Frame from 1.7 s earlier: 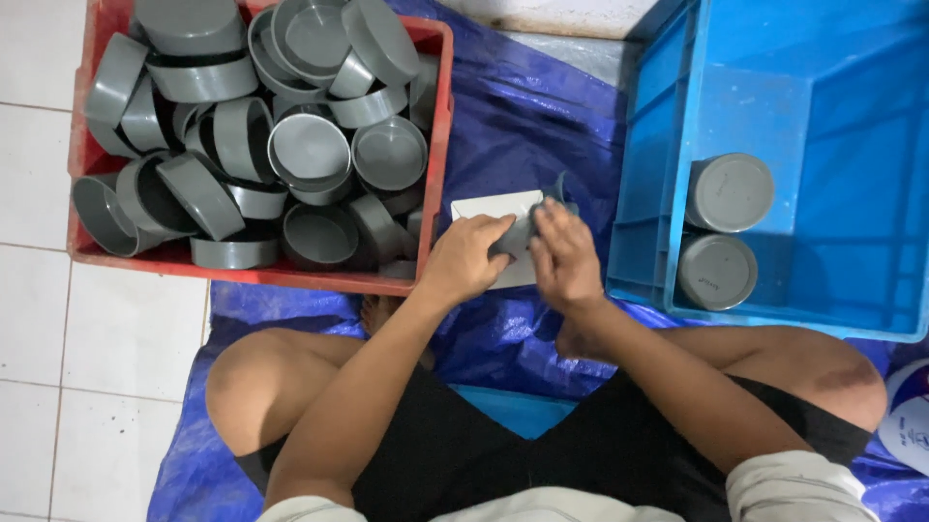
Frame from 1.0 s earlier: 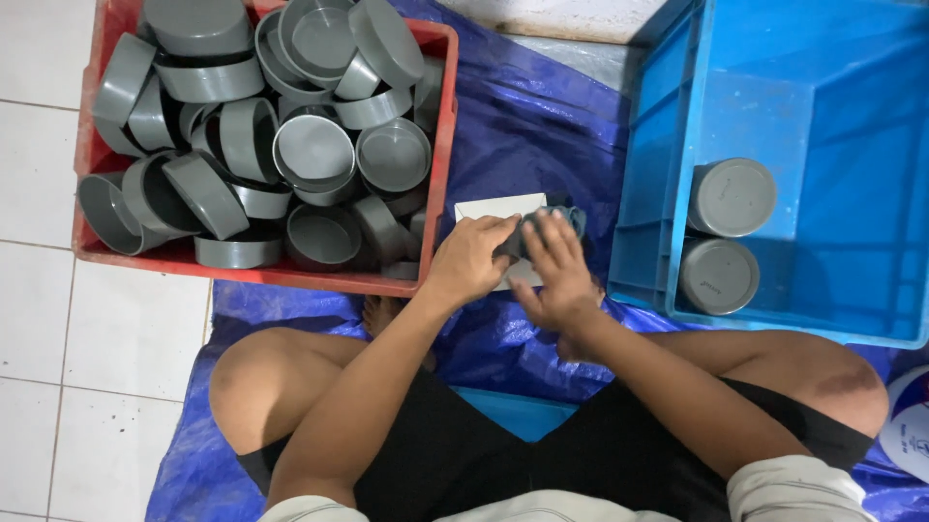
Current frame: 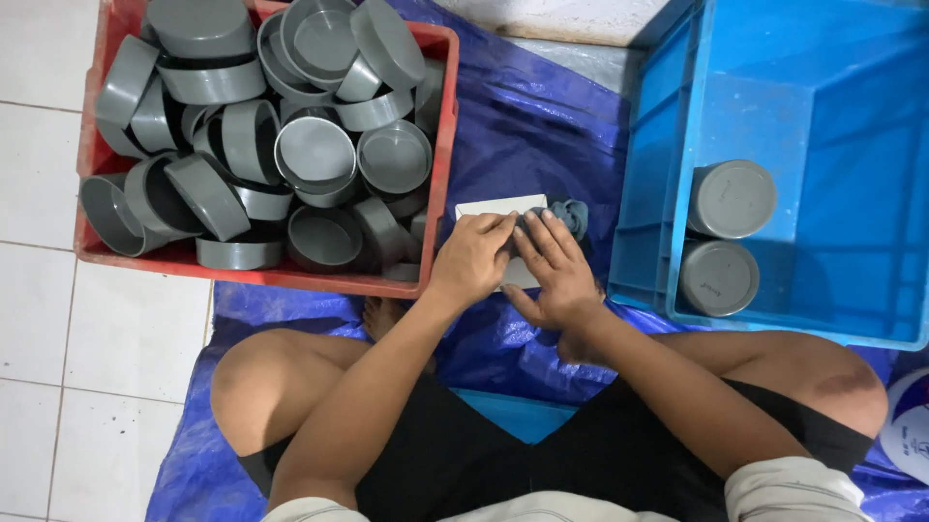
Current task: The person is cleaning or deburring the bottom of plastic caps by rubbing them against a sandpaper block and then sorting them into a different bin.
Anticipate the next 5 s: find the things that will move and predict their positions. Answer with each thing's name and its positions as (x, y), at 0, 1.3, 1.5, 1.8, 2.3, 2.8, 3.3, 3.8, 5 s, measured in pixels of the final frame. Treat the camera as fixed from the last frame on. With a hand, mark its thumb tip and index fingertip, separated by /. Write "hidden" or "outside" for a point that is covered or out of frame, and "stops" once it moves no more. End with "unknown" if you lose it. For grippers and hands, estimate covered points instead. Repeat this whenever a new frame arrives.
right hand: (498, 286)/(513, 231) (514, 271)/(532, 218) (530, 253)/(550, 205) (503, 282)/(516, 232) (500, 288)/(513, 233) (505, 279)/(523, 223) (515, 263)/(535, 211) (517, 260)/(536, 213) (512, 268)/(526, 224)

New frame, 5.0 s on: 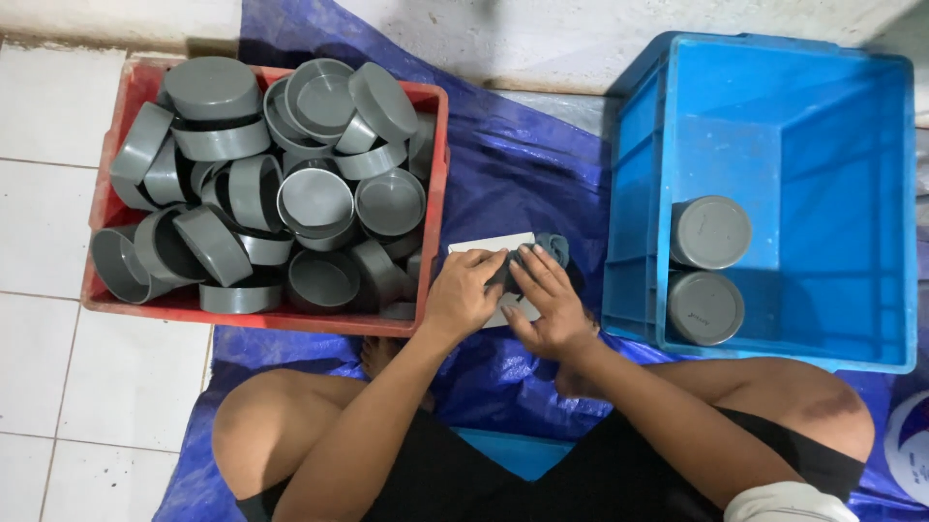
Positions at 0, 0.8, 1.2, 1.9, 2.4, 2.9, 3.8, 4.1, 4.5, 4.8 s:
right hand: (503, 306)/(513, 264) (499, 314)/(507, 269) (513, 292)/(522, 254) (517, 279)/(516, 256) (518, 278)/(511, 257) (500, 301)/(501, 275) (492, 327)/(496, 275) (499, 319)/(505, 266) (504, 315)/(511, 262) (523, 294)/(531, 251)

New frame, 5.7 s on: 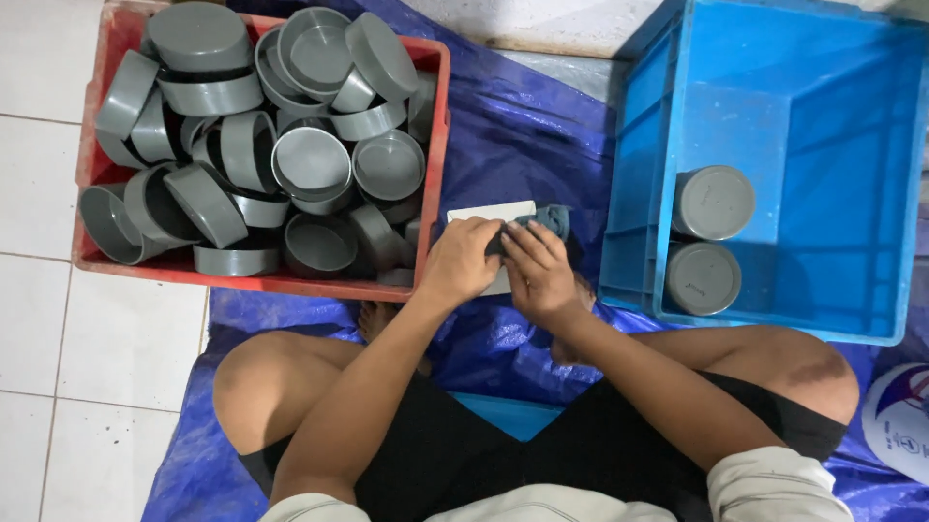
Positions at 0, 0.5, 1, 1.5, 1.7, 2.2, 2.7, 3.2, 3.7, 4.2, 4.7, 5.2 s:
right hand: (508, 260)/(502, 237) (511, 263)/(505, 239) (502, 278)/(501, 236) (502, 276)/(510, 229) (497, 270)/(509, 226) (508, 272)/(524, 222) (514, 268)/(527, 221) (513, 265)/(527, 221) (516, 260)/(529, 216) (510, 268)/(521, 223) (501, 271)/(508, 234) (493, 279)/(497, 241)

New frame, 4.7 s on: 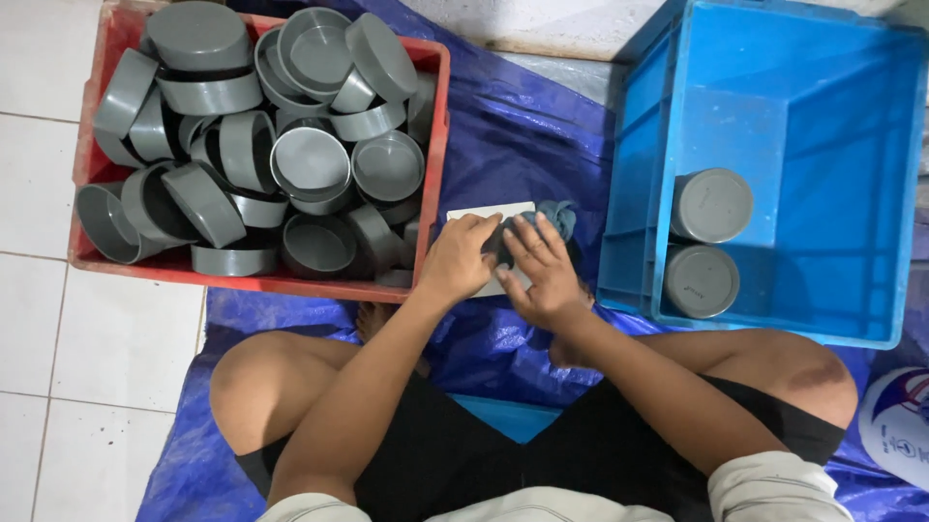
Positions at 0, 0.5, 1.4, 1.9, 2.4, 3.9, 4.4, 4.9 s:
gray plastic cap: (498, 244) (490, 247) (507, 236) (506, 239) (500, 238) (498, 261) (502, 267) (501, 268)
blue-gray cloth: (550, 222) (549, 225) (538, 223) (545, 220) (547, 219) (538, 218) (536, 224) (526, 224)
left hand: (493, 255)/(500, 219) (490, 253)/(500, 226) (490, 252)/(498, 220) (495, 255)/(502, 222) (495, 253)/(499, 220) (476, 242)/(477, 228) (492, 247)/(500, 225) (484, 234)/(486, 226)
right hand: (501, 271)/(507, 235) (492, 280)/(497, 241) (534, 243)/(538, 211) (518, 258)/(526, 220) (508, 264)/(516, 224) (528, 241)/(517, 231) (523, 246)/(515, 233) (511, 240)/(514, 235)

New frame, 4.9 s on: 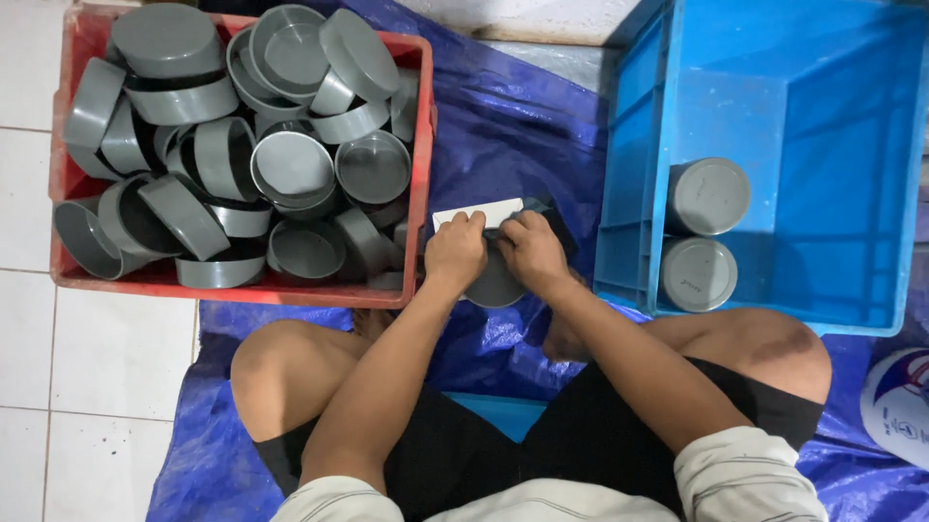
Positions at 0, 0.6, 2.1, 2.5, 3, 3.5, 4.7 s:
left hand: (474, 236)/(476, 228) (465, 245)/(468, 236) (461, 241)/(462, 238) (455, 241)/(456, 241) (463, 239)/(465, 237) (478, 242)/(467, 234) (462, 237)/(467, 231)
right hand: (503, 241)/(506, 235) (494, 240)/(499, 229) (500, 242)/(503, 237) (499, 239)/(503, 231) (490, 245)/(496, 233) (491, 255)/(487, 236) (498, 236)/(500, 236)

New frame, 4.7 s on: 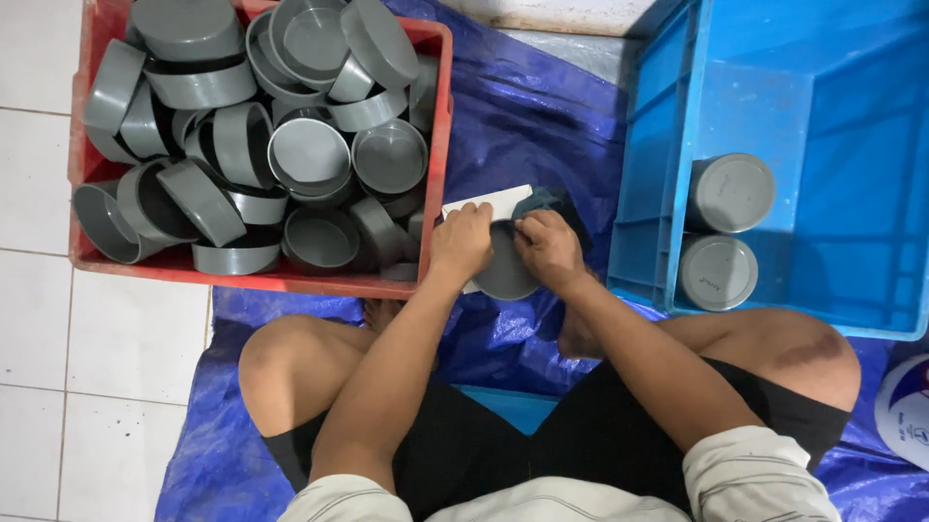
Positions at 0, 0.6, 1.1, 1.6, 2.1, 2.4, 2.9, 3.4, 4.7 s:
gray plastic cap: (505, 262) (504, 260) (503, 263) (501, 253) (500, 253) (500, 258) (500, 260) (498, 261) (492, 243)
left hand: (479, 229)/(484, 223) (488, 223)/(489, 216) (484, 224)/(484, 219) (480, 217)/(480, 213) (471, 218)/(473, 217) (478, 221)/(477, 219) (487, 220)/(492, 216) (484, 220)/(487, 218) (460, 227)/(468, 211)

